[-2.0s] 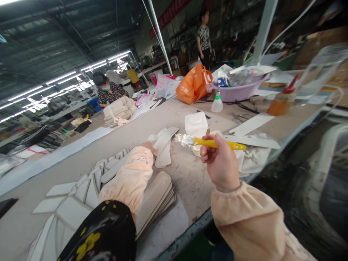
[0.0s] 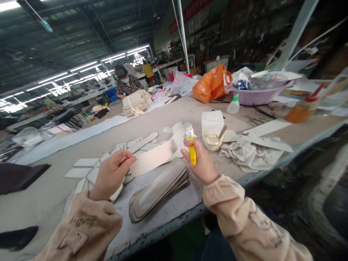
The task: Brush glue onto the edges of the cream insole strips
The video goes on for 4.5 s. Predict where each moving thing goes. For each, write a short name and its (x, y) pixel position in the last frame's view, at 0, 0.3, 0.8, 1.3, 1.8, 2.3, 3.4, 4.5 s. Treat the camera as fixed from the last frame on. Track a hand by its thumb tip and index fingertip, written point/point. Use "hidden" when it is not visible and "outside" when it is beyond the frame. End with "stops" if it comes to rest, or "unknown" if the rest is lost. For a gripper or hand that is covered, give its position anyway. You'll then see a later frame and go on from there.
yellow glue brush: (192, 149) (190, 148) (180, 162) (178, 167) (177, 169) (186, 160) (186, 160) (183, 161)
cream insole strip: (155, 157) (154, 170) (158, 184) (157, 187) (156, 188) (157, 189) (160, 187) (158, 190)
left hand: (134, 159)/(132, 161) (132, 180)/(129, 181) (141, 195)/(139, 196) (134, 197)/(137, 193) (136, 206)/(136, 199) (136, 204)/(136, 199) (136, 208)/(136, 201) (136, 207)/(138, 200)
right hand: (183, 152)/(187, 147) (178, 154)/(187, 148) (175, 168)/(175, 162) (173, 172)/(174, 166) (172, 174)/(173, 168) (179, 164)/(181, 158) (178, 166)/(182, 160) (176, 168)/(178, 161)

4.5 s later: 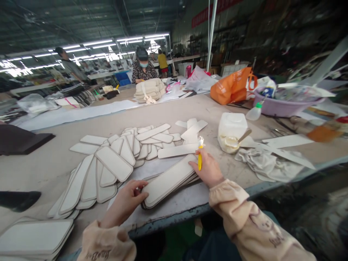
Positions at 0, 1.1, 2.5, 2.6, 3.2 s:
yellow glue brush: (200, 156) (212, 145) (223, 140) stops
cream insole strip: (170, 180) (173, 173) (186, 180) stops
left hand: (147, 192)/(148, 186) (160, 178)/(160, 184) (184, 206)/(189, 201) (183, 208)/(189, 204) (185, 215)/(190, 205)
right hand: (191, 162)/(194, 155) (196, 148)/(209, 142) (207, 143)/(219, 138) stops

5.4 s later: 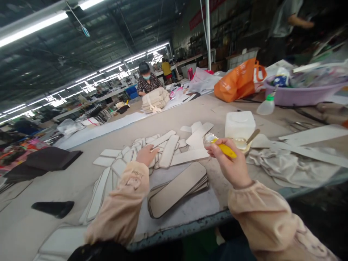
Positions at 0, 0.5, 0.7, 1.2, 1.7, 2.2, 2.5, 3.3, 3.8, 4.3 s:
yellow glue brush: (222, 146) (184, 174) (173, 183) (184, 175) (186, 176) (198, 168) (186, 189) (191, 181) (188, 180) (221, 157)
left hand: (161, 149)/(157, 148) (160, 219)/(151, 189) (160, 218)/(151, 188) (160, 214)/(150, 186) stops
right hand: (213, 147)/(215, 145) (182, 168)/(180, 175) (168, 179)/(169, 191) (180, 171)/(183, 181) (182, 173)/(183, 179) (194, 167)/(196, 168) (184, 188)/(186, 188) (186, 178)/(187, 182) (184, 176)/(185, 179) (218, 152)/(214, 155)

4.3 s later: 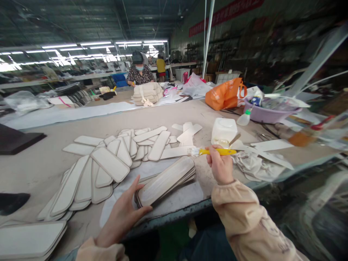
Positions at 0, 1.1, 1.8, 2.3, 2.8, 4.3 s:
yellow glue brush: (212, 152) (245, 142) (211, 150) (199, 155) (196, 158) (190, 156)
cream insole strip: (177, 152) (185, 136) (169, 172) (166, 178) (167, 177) (162, 179)
left hand: (148, 204)/(138, 176) (172, 141)/(169, 145) (160, 172)/(159, 178) (145, 182)/(146, 170) (147, 180)/(147, 172) (138, 195)/(143, 188)
right hand: (211, 147)/(206, 150) (244, 138)/(238, 137) (202, 148)/(207, 148) (190, 155)/(195, 153) (188, 159)/(191, 156) (187, 159)/(187, 158)

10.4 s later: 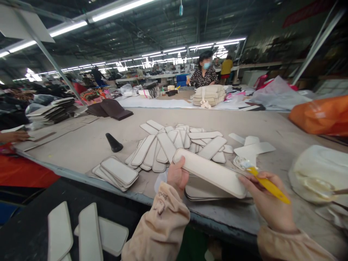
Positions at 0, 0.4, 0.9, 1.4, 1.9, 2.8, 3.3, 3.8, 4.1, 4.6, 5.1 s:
yellow glue brush: (263, 181) (262, 180) (264, 181) (266, 181) (266, 180) (264, 182) (303, 186) (334, 190) (312, 190) (226, 185) (226, 184)
cream insole strip: (209, 173) (203, 168) (201, 168) (204, 168) (206, 168) (200, 169) (194, 150) (205, 147) stops
left hand: (184, 156)/(184, 152) (182, 155)/(181, 148) (180, 156)/(181, 149) (184, 155)/(187, 151) (200, 164)/(199, 158) (185, 157)/(190, 152) (195, 145)/(196, 139) unknown
right hand: (242, 177)/(258, 177) (243, 180)/(257, 177) (244, 180)/(258, 177) (243, 181)/(259, 176) (244, 182)/(260, 176) (242, 181)/(256, 178) (281, 181)/(291, 181) (327, 181)/(310, 180) (313, 182)/(287, 179) (225, 178)/(217, 185) (225, 178)/(222, 190)

